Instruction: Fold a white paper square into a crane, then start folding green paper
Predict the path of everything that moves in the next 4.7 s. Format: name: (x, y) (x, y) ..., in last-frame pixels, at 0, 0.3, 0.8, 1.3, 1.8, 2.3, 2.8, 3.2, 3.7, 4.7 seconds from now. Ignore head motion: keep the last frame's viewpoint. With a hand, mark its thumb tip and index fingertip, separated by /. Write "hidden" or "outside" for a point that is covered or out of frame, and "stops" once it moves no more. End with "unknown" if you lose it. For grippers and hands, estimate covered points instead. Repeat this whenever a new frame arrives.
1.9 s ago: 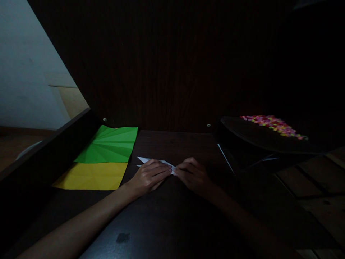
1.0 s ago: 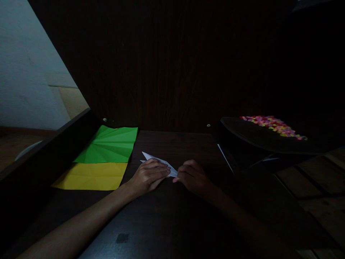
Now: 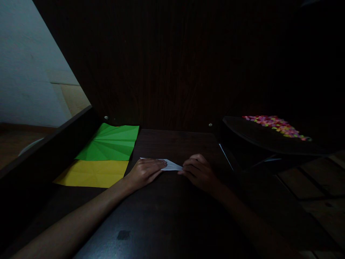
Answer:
white folded origami paper: (168, 165) (168, 165) (170, 166) (171, 166) (173, 166) (172, 168) (173, 167) (174, 168) (178, 166) (183, 165)
left hand: (163, 172)/(168, 168) (162, 171)/(168, 166) (164, 172)/(171, 168) (169, 178)/(177, 174) (169, 178)/(176, 174) (167, 173)/(174, 164) (165, 171)/(170, 169) (167, 173)/(172, 171) (167, 172)/(172, 169) (166, 162)/(166, 164)
right hand: (180, 171)/(183, 173) (179, 173)/(181, 173) (182, 171)/(184, 174) (177, 175)/(174, 176) (180, 172)/(177, 174) (183, 169)/(179, 172) (180, 170)/(179, 169) (180, 171)/(177, 173) (186, 165)/(183, 166) (191, 157)/(190, 159)

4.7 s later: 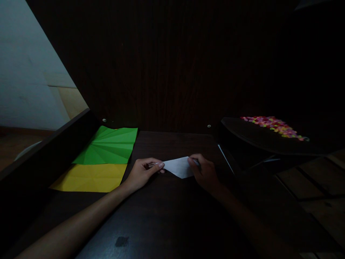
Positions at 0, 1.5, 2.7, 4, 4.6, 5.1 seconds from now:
white folded origami paper: (182, 167) (163, 160) (169, 182) (172, 171) (170, 172) (169, 173)
left hand: (165, 165)/(165, 167) (162, 159)/(161, 165) (172, 181)/(173, 180) (171, 181)/(165, 157) (163, 173)/(166, 160) (164, 172)/(169, 171)
right hand: (190, 159)/(188, 161) (188, 158)/(191, 174) (174, 172)/(177, 178) (177, 164)/(178, 163) (182, 164)/(184, 161) (175, 171)/(169, 164)

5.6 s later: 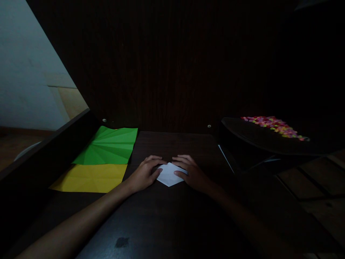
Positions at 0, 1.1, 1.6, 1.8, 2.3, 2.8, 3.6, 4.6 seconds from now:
white folded origami paper: (169, 173) (169, 174) (170, 173) (170, 174) (169, 175) (169, 174) (169, 173) (171, 165)
left hand: (161, 169)/(168, 164) (160, 175)/(165, 173) (164, 171)/(164, 171) (166, 170)/(164, 170) (164, 170)/(164, 167) (163, 170)/(161, 164) (164, 167)/(161, 167) (161, 167)/(167, 162)
right hand: (175, 172)/(170, 163) (177, 173)/(175, 172) (176, 170)/(177, 173) (175, 169)/(176, 172) (174, 169)/(174, 168) (179, 167)/(180, 169) (179, 165)/(179, 169) (182, 169)/(175, 165)

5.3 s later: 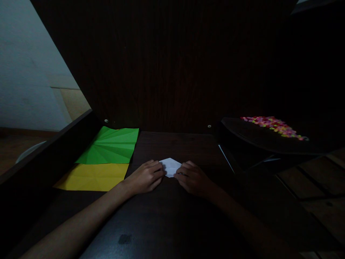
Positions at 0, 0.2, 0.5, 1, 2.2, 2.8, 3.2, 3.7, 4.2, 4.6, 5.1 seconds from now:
left hand: (162, 176)/(165, 177) (165, 177)/(167, 176) (165, 177)/(168, 176) (167, 176)/(171, 174) (158, 173)/(170, 173) (156, 174)/(173, 173) (154, 175)/(174, 174) (157, 175)/(171, 173) (169, 175)/(170, 174) stops
right hand: (178, 178)/(173, 180) (175, 179)/(174, 179) (175, 178)/(177, 178) (174, 176)/(172, 172) (178, 172)/(173, 175) (180, 172)/(174, 173) (179, 173)/(174, 173) (179, 174)/(173, 175) (177, 171)/(174, 172) (176, 169)/(173, 169) (177, 169)/(172, 161)

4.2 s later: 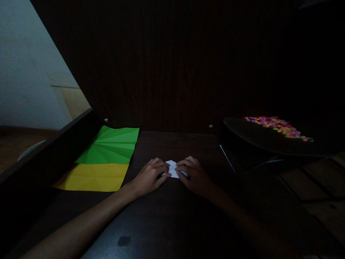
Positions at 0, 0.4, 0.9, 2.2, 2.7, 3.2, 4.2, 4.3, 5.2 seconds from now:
white folded origami paper: (172, 170) (173, 170) (174, 169) (175, 171) (175, 172) (172, 162) (173, 180) (172, 178) (172, 183)
left hand: (170, 176)/(170, 175) (171, 177)/(173, 176) (170, 176)/(173, 175) (170, 180)/(173, 174) (171, 182)/(172, 174) (166, 166)/(169, 162) (176, 177)/(178, 177) (175, 175)/(177, 176) (178, 185)/(179, 180)
right hand: (177, 172)/(174, 173) (177, 169)/(174, 169) (178, 170)/(173, 162) (185, 177)/(182, 173) (187, 174)/(182, 173) (216, 154)/(210, 147) (175, 169)/(178, 178) (180, 165)/(181, 178) (173, 172)/(178, 176)

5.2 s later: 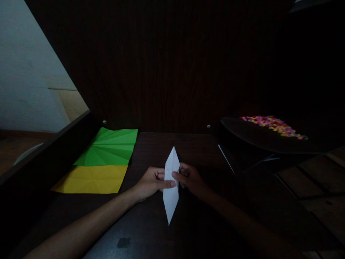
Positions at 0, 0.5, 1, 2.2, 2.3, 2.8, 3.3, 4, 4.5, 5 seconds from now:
white folded origami paper: (171, 183) (172, 187) (172, 192) (171, 191) (171, 191) (166, 175) (165, 174) (172, 180) (172, 175) (172, 175)
left hand: (177, 185)/(178, 180) (178, 184)/(178, 186) (179, 195)/(179, 191) (179, 193)/(181, 189) (178, 193)/(180, 190) (172, 173)/(169, 174) (170, 168)/(169, 172) (176, 180)/(176, 180) (173, 169)/(175, 175) (170, 169)/(167, 161)
right hand: (172, 173)/(177, 177) (171, 175)/(180, 180) (174, 170)/(182, 183) (176, 171)/(179, 184) (176, 170)/(179, 183) (170, 178)/(178, 188) (171, 179)/(177, 188) (175, 170)/(179, 176) (175, 170)/(181, 163) (175, 170)/(181, 162)

